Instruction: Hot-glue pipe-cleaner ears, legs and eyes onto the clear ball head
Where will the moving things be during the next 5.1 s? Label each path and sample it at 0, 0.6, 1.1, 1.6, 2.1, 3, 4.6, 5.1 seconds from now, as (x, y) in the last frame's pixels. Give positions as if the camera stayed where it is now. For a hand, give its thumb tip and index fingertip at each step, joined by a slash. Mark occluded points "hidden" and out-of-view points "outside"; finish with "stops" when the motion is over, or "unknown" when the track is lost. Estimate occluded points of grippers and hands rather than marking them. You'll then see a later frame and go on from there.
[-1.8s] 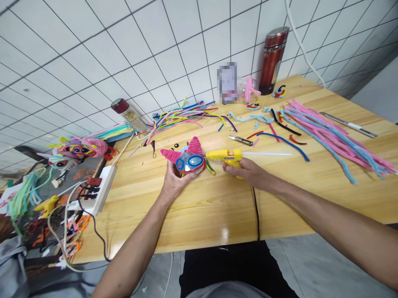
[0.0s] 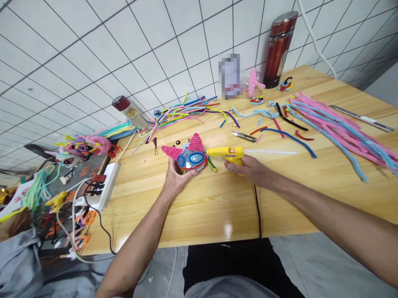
yellow hot glue gun: (229, 153) (229, 153) (229, 153) (229, 154) (230, 154) (229, 155) (188, 173) (113, 187)
clear ball head with pink ears and blue eyes: (192, 159) (191, 159) (191, 159) (191, 159) (191, 159) (190, 159) (199, 152) (195, 155)
left hand: (197, 171)/(183, 152) (197, 172)/(183, 152) (197, 171)/(183, 152) (197, 171)/(183, 152) (197, 171)/(183, 151) (197, 171)/(183, 152) (200, 167)/(187, 149) (139, 160)/(134, 154)
right hand: (224, 164)/(223, 168) (225, 164)/(229, 170) (225, 165)/(229, 170) (225, 165)/(232, 171) (226, 166)/(231, 171) (225, 165)/(228, 170) (195, 194)/(192, 171) (120, 196)/(117, 183)

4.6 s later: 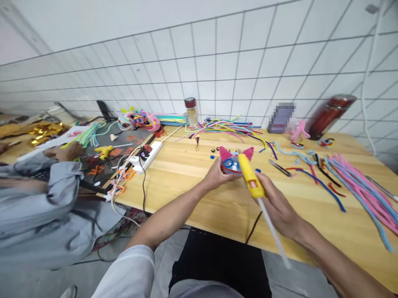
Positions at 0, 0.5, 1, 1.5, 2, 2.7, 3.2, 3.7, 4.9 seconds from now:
yellow hot glue gun: (249, 175) (173, 160) (171, 144) (158, 167) stops
small blue pipe-cleaner disc: (258, 171) (258, 171) (258, 171) (258, 171) (258, 171) (256, 170) (256, 168) (251, 167) (249, 166)
left hand: (242, 175)/(232, 157) (200, 150)/(193, 144) (160, 148)/(162, 158) (104, 228)/(121, 238) (205, 178)/(193, 168) (239, 174)/(219, 150) (241, 177)/(227, 159) stops
right hand: (251, 191)/(245, 175) (174, 169)/(172, 159) (171, 158)/(171, 145) (161, 172)/(164, 164) (243, 190)/(239, 186) (257, 171)/(258, 169) (257, 169)/(256, 169) (253, 168)/(252, 166) (249, 168)/(248, 167)

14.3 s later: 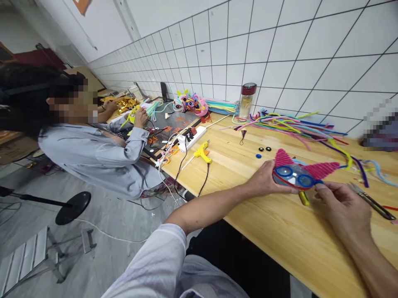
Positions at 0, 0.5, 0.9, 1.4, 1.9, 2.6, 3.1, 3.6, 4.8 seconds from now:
left hand: (300, 194)/(285, 167) (302, 195)/(290, 167) (299, 192)/(281, 168) (299, 194)/(282, 165) (263, 154)/(255, 158) (256, 153)/(262, 153) (254, 149)/(260, 151) (289, 191)/(282, 165) (259, 157)/(263, 154)
right hand: (315, 186)/(318, 186) (319, 185)/(319, 185) (326, 184)/(321, 184) (331, 183)/(323, 184) (333, 181)/(327, 182) (343, 184)/(344, 188) unknown

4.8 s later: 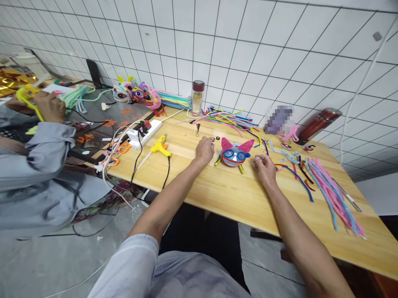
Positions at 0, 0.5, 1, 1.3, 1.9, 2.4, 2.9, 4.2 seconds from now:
yellow hot glue gun: (159, 147) (159, 147) (159, 147) (159, 147) (159, 147) (160, 147) (162, 146) (202, 160)
left hand: (212, 145)/(214, 143) (209, 140)/(211, 142) (202, 157)/(203, 156) (193, 159)/(195, 161) (161, 172)/(161, 179) (165, 153)/(160, 161) (166, 149)/(161, 154) (200, 170)/(202, 171)
right hand: (255, 157)/(255, 158) (255, 157)/(255, 157) (258, 157)/(258, 157) (256, 156)/(259, 157) (254, 157)/(256, 153) (239, 166)/(244, 152) (234, 170)/(241, 151) (232, 167)/(238, 156)

